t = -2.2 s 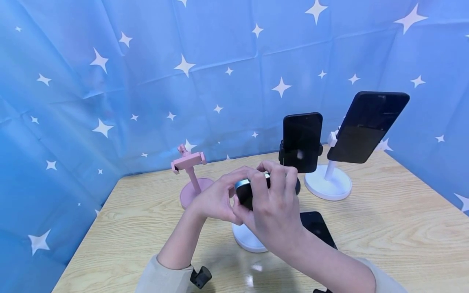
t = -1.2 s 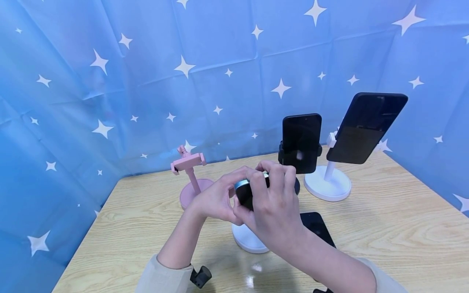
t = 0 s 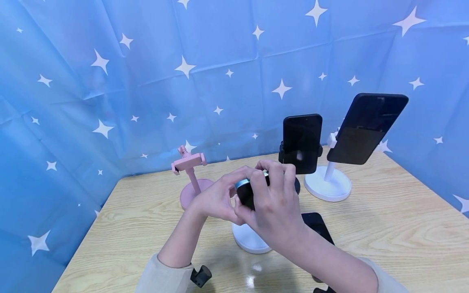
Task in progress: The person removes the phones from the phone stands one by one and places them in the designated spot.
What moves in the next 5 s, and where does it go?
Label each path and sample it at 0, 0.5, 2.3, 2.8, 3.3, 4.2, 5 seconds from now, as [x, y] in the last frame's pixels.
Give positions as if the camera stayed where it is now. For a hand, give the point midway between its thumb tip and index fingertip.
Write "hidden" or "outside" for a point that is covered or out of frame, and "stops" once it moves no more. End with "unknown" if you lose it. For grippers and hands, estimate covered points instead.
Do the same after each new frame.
black phone with silver-blue edge: [255, 198] [256, 198] hidden [337, 242] [356, 243] stops
white phone stand: [249, 228] [250, 228] [256, 218] [251, 206] [247, 190] [242, 176] [239, 175]
left hand: [261, 199] [261, 200] [263, 197] [254, 180] [253, 163] [253, 153] [247, 150]

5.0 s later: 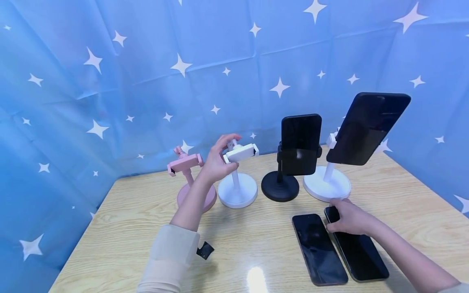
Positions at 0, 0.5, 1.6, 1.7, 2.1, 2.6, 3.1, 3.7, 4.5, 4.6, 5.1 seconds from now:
left hand: [244, 151] [244, 151] [245, 151] [244, 151] [244, 151] [244, 151] [244, 151] [244, 151] [240, 150] [239, 153] [234, 172]
right hand: [335, 218] [334, 217] [332, 220] [332, 220] [332, 219] [332, 219] [333, 219] [333, 218] [333, 220] [333, 220] [326, 208]

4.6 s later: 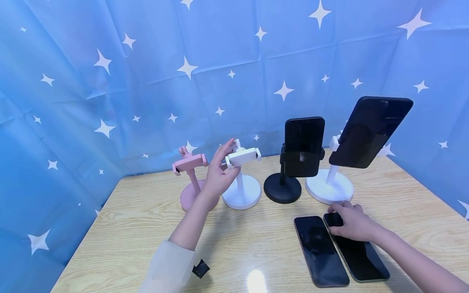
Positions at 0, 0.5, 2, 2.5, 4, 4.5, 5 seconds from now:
black phone: [304, 146] [304, 146] [304, 146] [303, 147] [300, 158] [289, 170] [277, 187]
black phone stand: [282, 176] [282, 176] [285, 179] [285, 179] [282, 194] [268, 210] [263, 225]
left hand: [242, 154] [238, 173] [289, 151] [290, 153] [284, 163] [271, 179] [260, 196]
right hand: [335, 222] [328, 210] [327, 150] [327, 150] [324, 165] [315, 177] [303, 191]

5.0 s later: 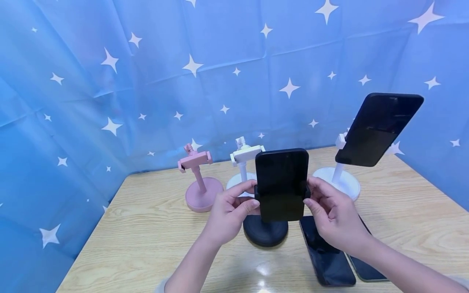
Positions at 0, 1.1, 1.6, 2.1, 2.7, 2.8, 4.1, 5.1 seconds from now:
black phone: [282, 185] [286, 197] [286, 198] [285, 199] [283, 197] [283, 197] [279, 198] [273, 206]
black phone stand: [267, 223] [268, 232] [268, 232] [267, 231] [264, 228] stops
right hand: [308, 189] [312, 202] [313, 204] [297, 192] [263, 181] [264, 181] [267, 178] [269, 186]

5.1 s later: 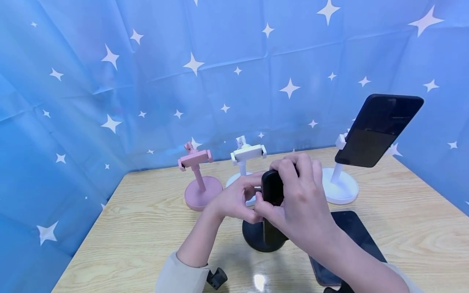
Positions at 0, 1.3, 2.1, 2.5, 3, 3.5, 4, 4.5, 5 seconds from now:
black phone: [274, 205] [295, 224] [363, 243] [384, 251] [401, 250] [405, 247] [401, 245] [399, 244] [397, 245]
black phone stand: [261, 225] [265, 218] [275, 204] [285, 194] [291, 182] [292, 175] [290, 171] stops
left hand: [276, 206] [281, 202] [289, 191] [301, 181] [313, 168] [318, 162] [317, 154] [315, 150] [307, 149]
right hand: [270, 185] [294, 210] [341, 210] [356, 214] [372, 217] [379, 216] [374, 217] stops

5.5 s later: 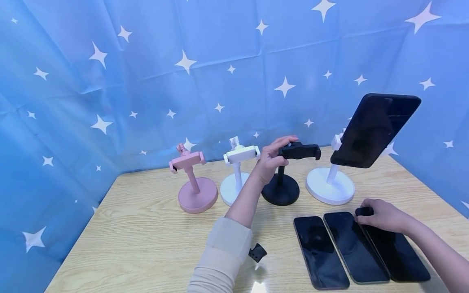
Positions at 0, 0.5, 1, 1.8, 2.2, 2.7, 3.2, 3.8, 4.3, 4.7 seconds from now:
left hand: [298, 150] [298, 150] [298, 150] [298, 149] [297, 148] [288, 156] [310, 187] [340, 155] [347, 143] [348, 148]
right hand: [365, 216] [365, 214] [364, 213] [364, 214] [365, 214] [365, 209] [363, 186] [393, 153] [384, 147] [386, 151]

